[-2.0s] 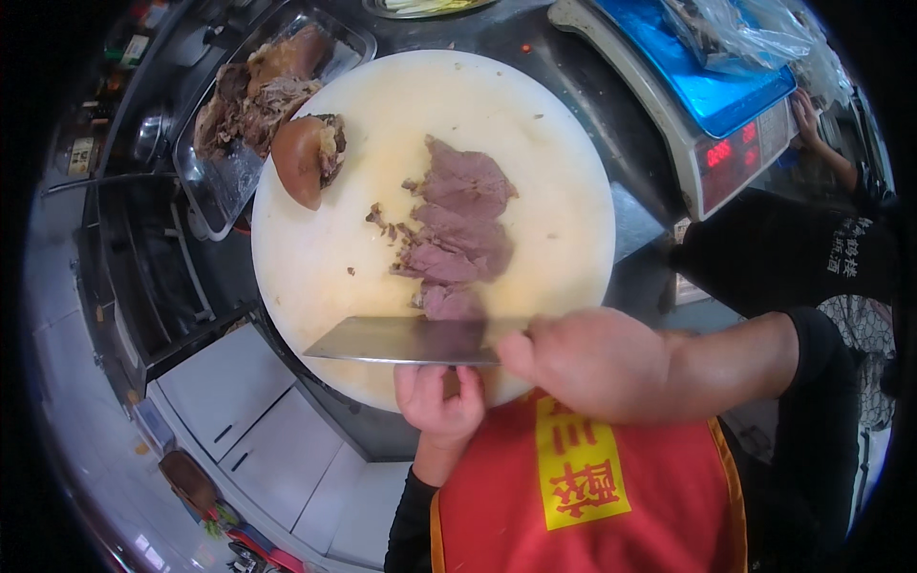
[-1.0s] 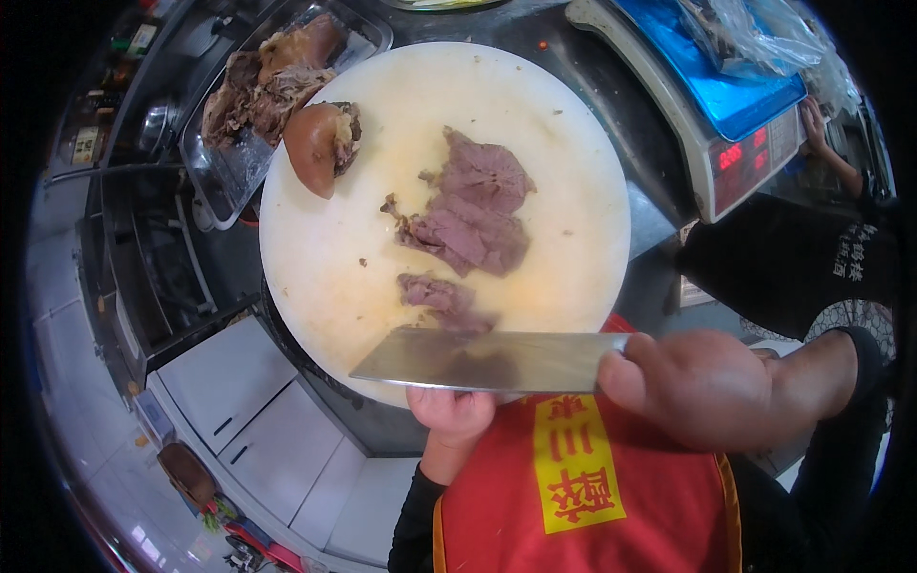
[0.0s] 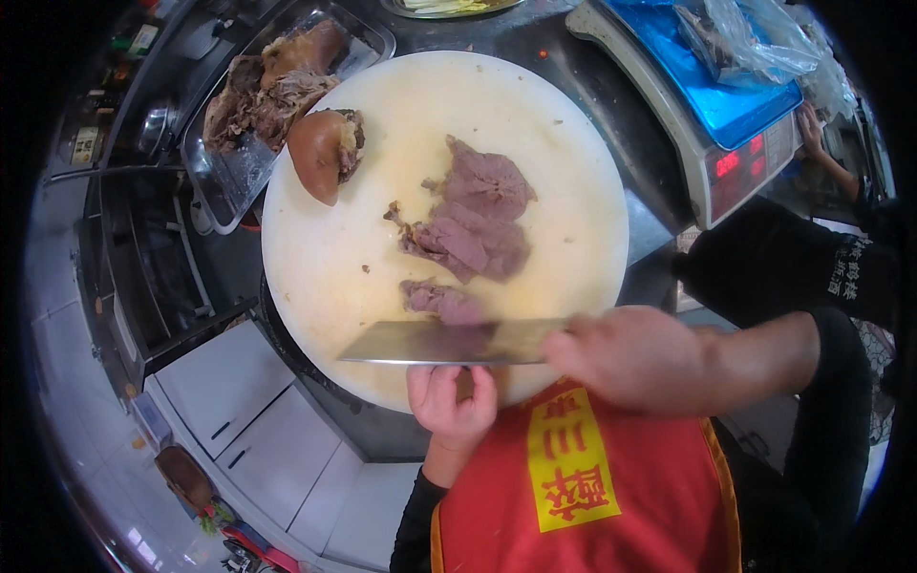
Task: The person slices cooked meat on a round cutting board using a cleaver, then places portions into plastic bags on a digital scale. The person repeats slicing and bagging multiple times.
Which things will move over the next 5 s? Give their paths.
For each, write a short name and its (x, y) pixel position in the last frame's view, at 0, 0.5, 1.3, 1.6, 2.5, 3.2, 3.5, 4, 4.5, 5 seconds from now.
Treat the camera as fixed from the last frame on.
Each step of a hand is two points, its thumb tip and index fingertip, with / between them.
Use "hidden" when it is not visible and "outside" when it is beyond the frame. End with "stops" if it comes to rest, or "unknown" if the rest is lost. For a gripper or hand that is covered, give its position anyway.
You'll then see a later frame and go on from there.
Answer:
steel cleaver with wooden handle: (461, 342) (514, 380) (485, 353) (413, 349) (451, 71) (473, 87) stops
small chunk of dark cooked meat: (463, 380) (463, 383) (464, 387) (463, 381) (470, 351) stops
pile of cooked meat slices: (473, 218) (473, 218) (473, 218) (473, 218) (486, 233) (448, 232) (453, 238) (430, 241) outside (731, 4)
left hand: (476, 359)/(464, 347) (487, 368)/(474, 352) (486, 365)/(466, 346) (482, 363)/(460, 351) (520, 237)/(495, 178) (466, 316)/(384, 207) (467, 316)/(416, 229) (441, 291)/(413, 236) (635, 50)/outside (750, 27)/(724, 4)
right hand: (581, 371)/(576, 352) (647, 415)/(643, 388) (613, 391)/(610, 372) (541, 377)/(532, 361) (525, 133)/(519, 113) (500, 257)/(474, 165) (494, 263)/(469, 184) (456, 285)/(423, 232) (710, 43)/outside (753, 15)/(733, 12)

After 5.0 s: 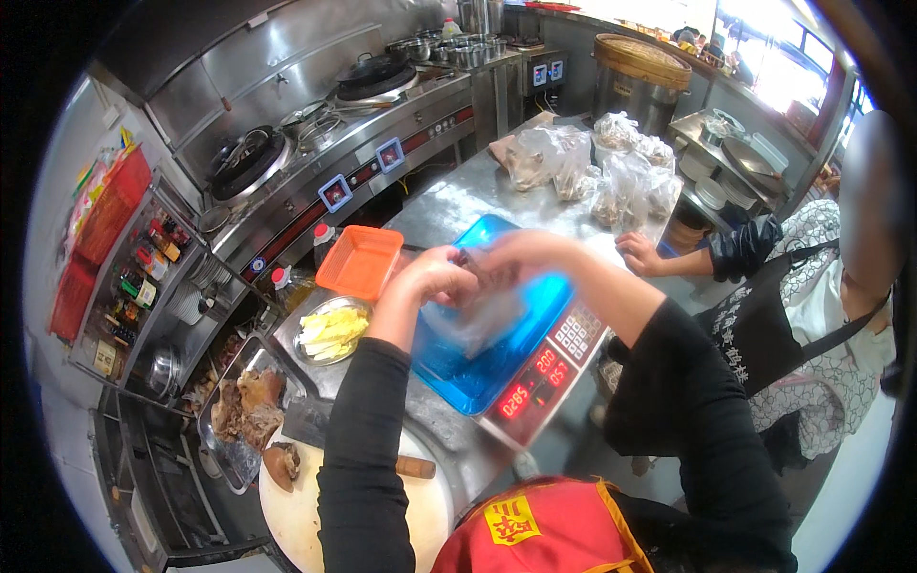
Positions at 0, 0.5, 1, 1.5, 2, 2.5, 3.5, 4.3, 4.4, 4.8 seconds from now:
steel cleaver with wooden handle: (308, 423) (308, 423) (308, 423) (308, 423) (324, 440) (322, 438) (293, 451) (331, 453) (329, 460) (324, 476)
small chunk of dark cooked meat: (367, 562) (367, 562) (367, 562) (367, 562) (354, 563) (353, 564) (351, 566) (341, 568) (336, 571) outside
pile of cooked meat slices: (466, 272) (484, 285) (472, 288) stops
left hand: (478, 288)/(472, 266) (455, 310)/(443, 282) (368, 336)/(358, 317) (311, 536)/(299, 523) (375, 561)/(350, 548) (351, 535)/(325, 513) (260, 562)/(255, 559) outside/(337, 563) outside/(333, 563) outside/(331, 567)
right hand: (482, 268)/(478, 270) (507, 290)/(522, 279) (491, 267)/(493, 260) (438, 413)/(428, 388) (399, 458)/(385, 448) (411, 469)/(389, 446) (410, 497)/(391, 470) (425, 488)/(426, 484) (423, 490)/(425, 487) (423, 501)/(426, 496)

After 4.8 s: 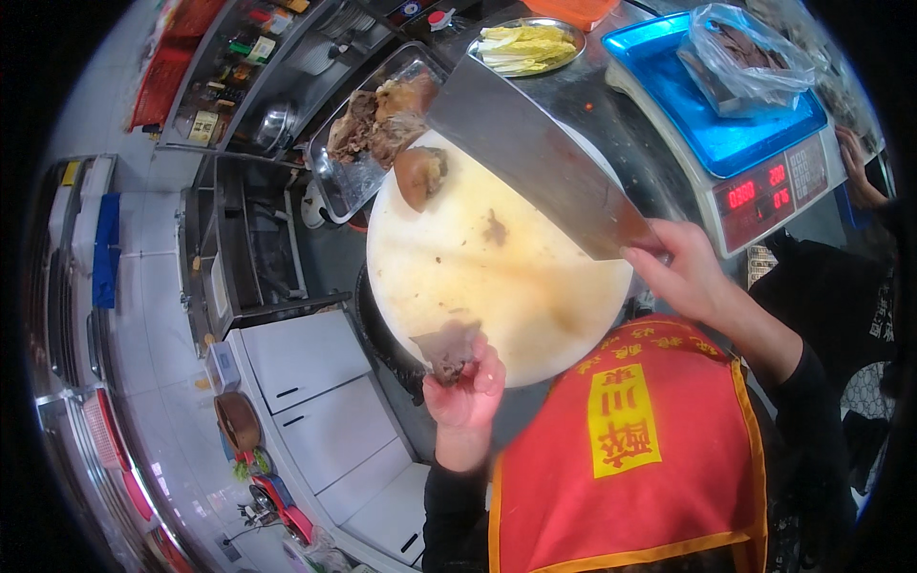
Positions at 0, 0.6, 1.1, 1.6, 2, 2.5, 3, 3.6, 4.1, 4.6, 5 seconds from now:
steel cleaver with wooden handle: (533, 160) (526, 251) (517, 270) (507, 299) (529, 299) (529, 307) (513, 285) (504, 287) (537, 285) (536, 305) (528, 292)
small chunk of dark cooked meat: (450, 351) (502, 293) (501, 294) (480, 331) hidden hidden hidden (488, 306) (492, 305) hidden hidden
left hand: (421, 383)/(458, 323) (477, 292)/(505, 300) (498, 310)/(483, 293) (510, 326)/(501, 301) (488, 322)/(495, 293) (463, 313)/(496, 287) (509, 316)/(508, 295) (514, 320)/(497, 294) (503, 317)/(493, 294) (474, 318)/(498, 292) (498, 328)/(495, 294)
right hand: (633, 255)/(631, 252) (627, 287)/(625, 283) (618, 306)/(608, 293) (605, 380)/(598, 344) (623, 398)/(617, 352) (633, 419)/(620, 370) (593, 381)/(601, 354) (578, 370)/(581, 349) (615, 391)/(622, 352) (616, 407)/(626, 375) (612, 396)/(620, 366)

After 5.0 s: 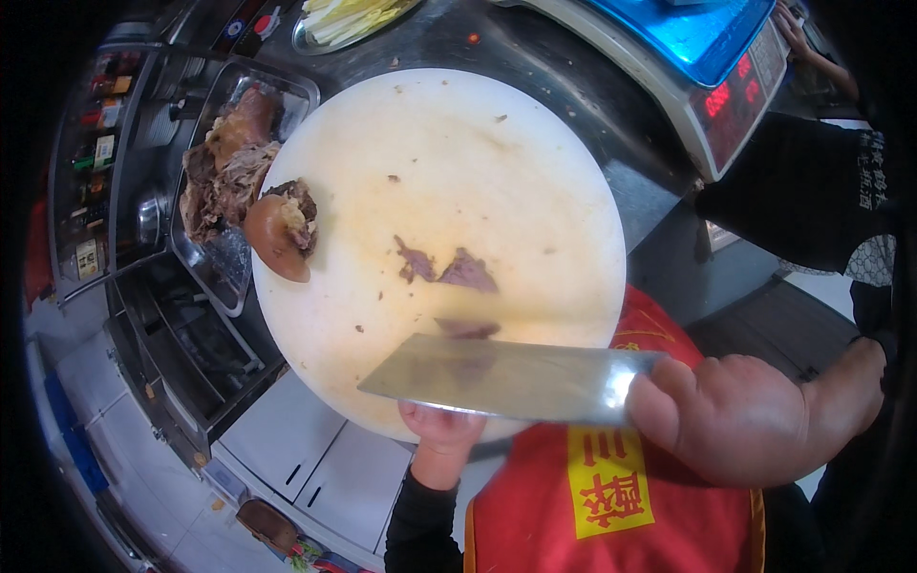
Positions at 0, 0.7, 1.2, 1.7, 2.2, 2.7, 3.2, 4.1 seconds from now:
steel cleaver with wooden handle: (504, 380) (501, 352) (519, 384) (524, 374) (498, 351) (521, 388) (494, 366) (519, 385)
left hand: (470, 380)/(446, 338) (467, 361)/(450, 345) (404, 400)/(440, 339) (480, 369)/(460, 348) (466, 363)/(450, 353) (420, 397)/(432, 339) (474, 367)/(458, 350) (473, 371)/(457, 347)
right hand: (657, 439)/(657, 402) (632, 396)/(626, 368) (671, 438)/(669, 397) (661, 425)/(664, 393) (636, 393)/(633, 370) (665, 440)/(666, 401) (637, 411)/(636, 387) (664, 432)/(664, 398)

